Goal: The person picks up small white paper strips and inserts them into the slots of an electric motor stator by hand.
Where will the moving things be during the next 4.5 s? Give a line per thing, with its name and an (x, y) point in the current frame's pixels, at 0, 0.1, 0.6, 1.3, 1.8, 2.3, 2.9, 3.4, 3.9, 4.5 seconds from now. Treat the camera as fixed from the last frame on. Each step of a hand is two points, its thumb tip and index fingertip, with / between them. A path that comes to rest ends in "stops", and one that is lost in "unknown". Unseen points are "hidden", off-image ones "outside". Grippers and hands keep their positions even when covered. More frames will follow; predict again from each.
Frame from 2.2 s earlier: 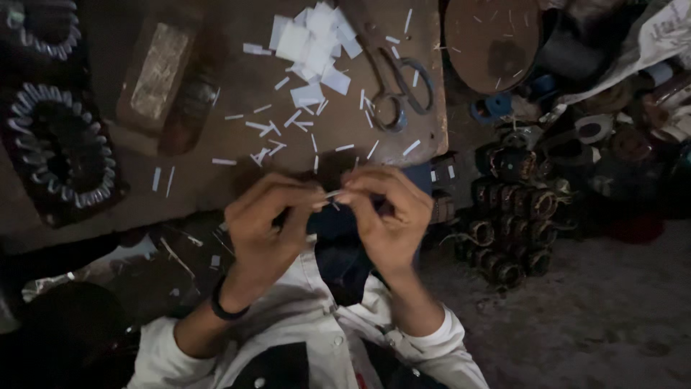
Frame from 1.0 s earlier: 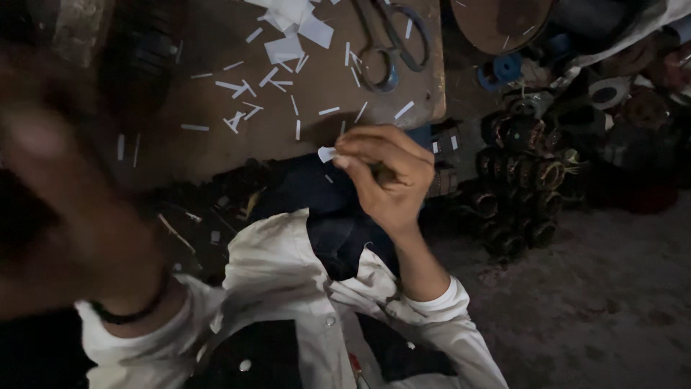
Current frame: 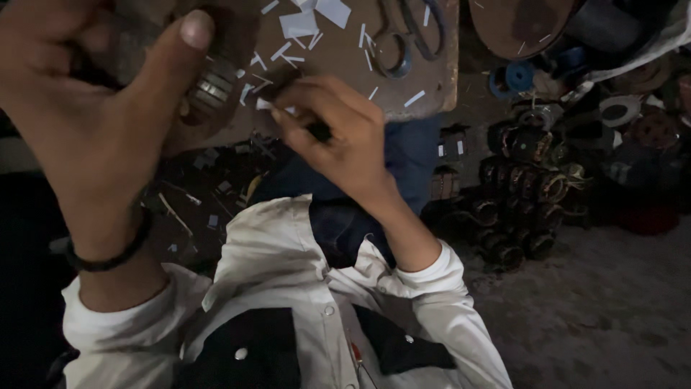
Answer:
metal motor stator core: (184, 70) (174, 62) (218, 74) (216, 61) (224, 60) (229, 54) (252, 66) stops
small white paper piece: (298, 24) (298, 24) (298, 24) (298, 24) (298, 24) (316, 91) (329, 144) (334, 170) (329, 184) (309, 163)
left hand: (187, 59)/(145, 50) (188, 73)/(156, 29) (258, 118)/(204, 42) (232, 118)/(195, 27) (246, 110)/(191, 17) (254, 81)/(180, 0) (307, 146)/(302, 139) (321, 184)/(318, 168) (316, 189)/(323, 181) (299, 176)/(301, 167)
right hand: (280, 116)/(283, 100) (267, 110)/(272, 98) (265, 122)/(275, 91) (263, 114)/(270, 95) (311, 64)/(324, 44) (302, 151)/(312, 91) (350, 139)/(337, 130) (347, 156)/(353, 152) (353, 181)/(342, 174) (333, 156)/(320, 150)

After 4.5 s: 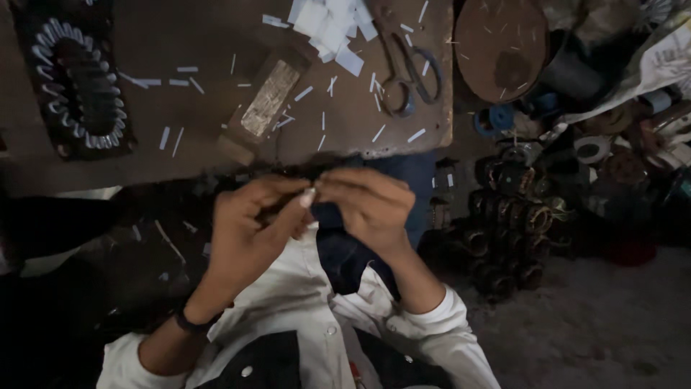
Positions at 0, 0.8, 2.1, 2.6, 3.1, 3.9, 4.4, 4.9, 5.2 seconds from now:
metal motor stator core: (267, 106) (266, 112) (268, 101) (261, 101) (275, 102) (275, 102) (275, 102) (275, 102) (270, 78)
small white paper piece: (350, 61) (350, 61) (350, 61) (350, 61) (349, 134) (343, 192) (331, 200) (321, 162) (300, 111)
left hand: (302, 206)/(303, 198) (215, 142)/(241, 92) (209, 138)/(239, 87) (203, 143)/(232, 87) (262, 212)/(265, 200) (334, 199)/(334, 183) (324, 202)/(328, 190) (202, 178)/(194, 133) (228, 118)/(245, 81)
right hand: (334, 187)/(322, 183) (290, 131)/(296, 117) (289, 114)/(314, 102) (351, 91)/(372, 64) (355, 144)/(361, 139) (366, 186)/(362, 187) (353, 194)/(340, 184) (331, 166)/(336, 158) (312, 121)/(319, 108)

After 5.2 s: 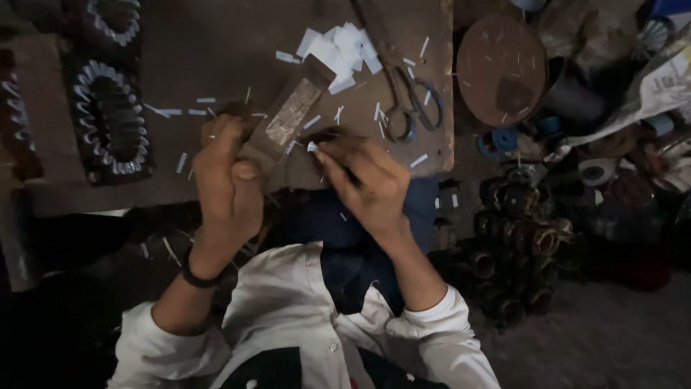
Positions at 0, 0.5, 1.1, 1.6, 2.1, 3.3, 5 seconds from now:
metal motor stator core: (286, 119) (298, 102) (305, 98) (302, 94) (301, 98) (270, 136) (279, 152)
small white paper piece: (312, 146) (310, 133) (307, 127) (305, 122) (311, 131) hidden hidden
left hand: (250, 156)/(265, 121) (254, 158)/(263, 129) (263, 140)/(260, 130) (265, 133)/(263, 120) (259, 135)/(260, 105) (219, 170)/(242, 147) (227, 187)/(253, 149)
right hand: (322, 155)/(328, 144) (321, 146)/(325, 135) (314, 136)/(320, 124) (313, 131)/(322, 118) (314, 140)/(325, 120) (343, 132)/(353, 103) unknown

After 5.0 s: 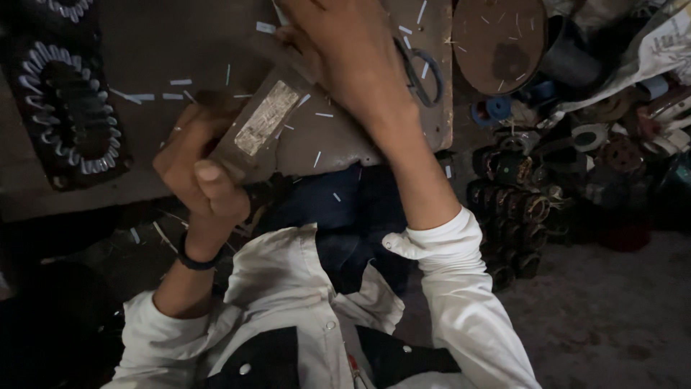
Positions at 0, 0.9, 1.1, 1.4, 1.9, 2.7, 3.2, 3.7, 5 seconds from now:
metal motor stator core: (262, 121) (254, 110) (254, 110) (254, 110) (254, 110) (254, 110) (254, 110) (255, 102) (264, 85)
small white paper piece: hidden (350, 55) (355, 72) (345, 75) (329, 80) (329, 80) (329, 80) (329, 80) (327, 86)
small white paper piece: hidden hidden hidden hidden hidden (335, 183) (310, 203) (288, 117) hidden
left hand: (206, 163)/(234, 121) (225, 207)/(214, 170) (290, 219)/(281, 208) (312, 186)/(312, 180) (312, 181)/(313, 174) (324, 188)/(322, 174) (305, 206)/(305, 196) (213, 165)/(216, 117) (223, 142)/(232, 96)

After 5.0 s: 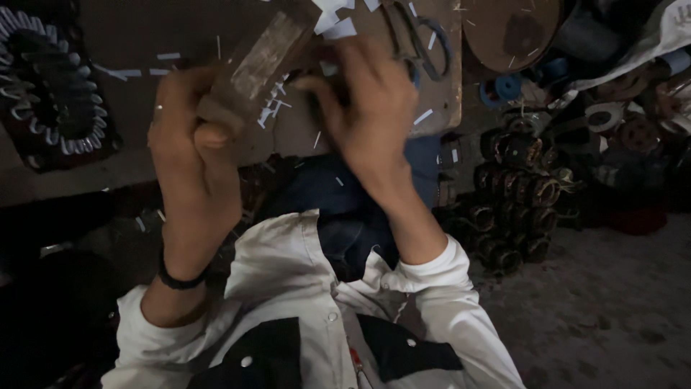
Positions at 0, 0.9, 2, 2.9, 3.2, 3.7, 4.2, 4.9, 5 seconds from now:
metal motor stator core: (259, 67) (249, 88) (249, 88) (250, 75) (244, 68) (251, 64) stops
small white paper piece: (328, 67) (340, 169) (333, 196) (302, 107) (279, 93) (271, 97) (286, 98) hidden hidden
left hand: (214, 131)/(224, 80) (332, 202)/(318, 166) (327, 198)/(328, 199) (199, 111)/(231, 105) (202, 95)/(219, 103) (207, 94)/(228, 65) (208, 79)/(231, 54) (209, 95)/(230, 49) (209, 95)/(230, 51)
right hand: (302, 73)/(328, 51) (367, 166)/(350, 159) (355, 193)/(343, 181) (312, 115)/(318, 103) (292, 106)/(295, 91) (289, 105)/(290, 90) (288, 114)/(295, 89) (287, 83)/(313, 48) (299, 75)/(325, 36)

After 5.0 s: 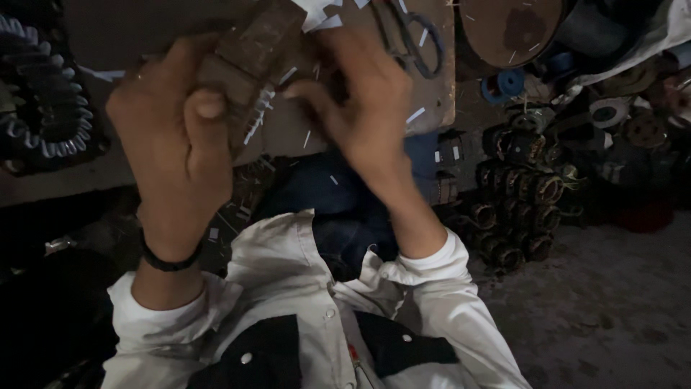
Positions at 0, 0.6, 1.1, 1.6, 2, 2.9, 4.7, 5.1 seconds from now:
metal motor stator core: (248, 65) (259, 66) (239, 73) (239, 73) (239, 73) (272, 71) (242, 111) (240, 102)
small white paper piece: (329, 22) (325, 111) (346, 179) (343, 182) (324, 195) hidden hidden hidden
left hand: (204, 99)/(225, 56) (237, 40)/(205, 103) (343, 203)/(326, 174) (330, 192)/(331, 176) (317, 193)/(322, 190) (248, 61)/(259, 73) (213, 115)/(247, 103) (213, 100)/(250, 85)
right hand: (295, 78)/(319, 40) (318, 153)/(328, 111) (364, 165)/(361, 166) (360, 172)/(356, 175) (348, 181)/(332, 176) (281, 113)/(285, 96) (297, 39)/(284, 8) (353, 19)/(357, 6)

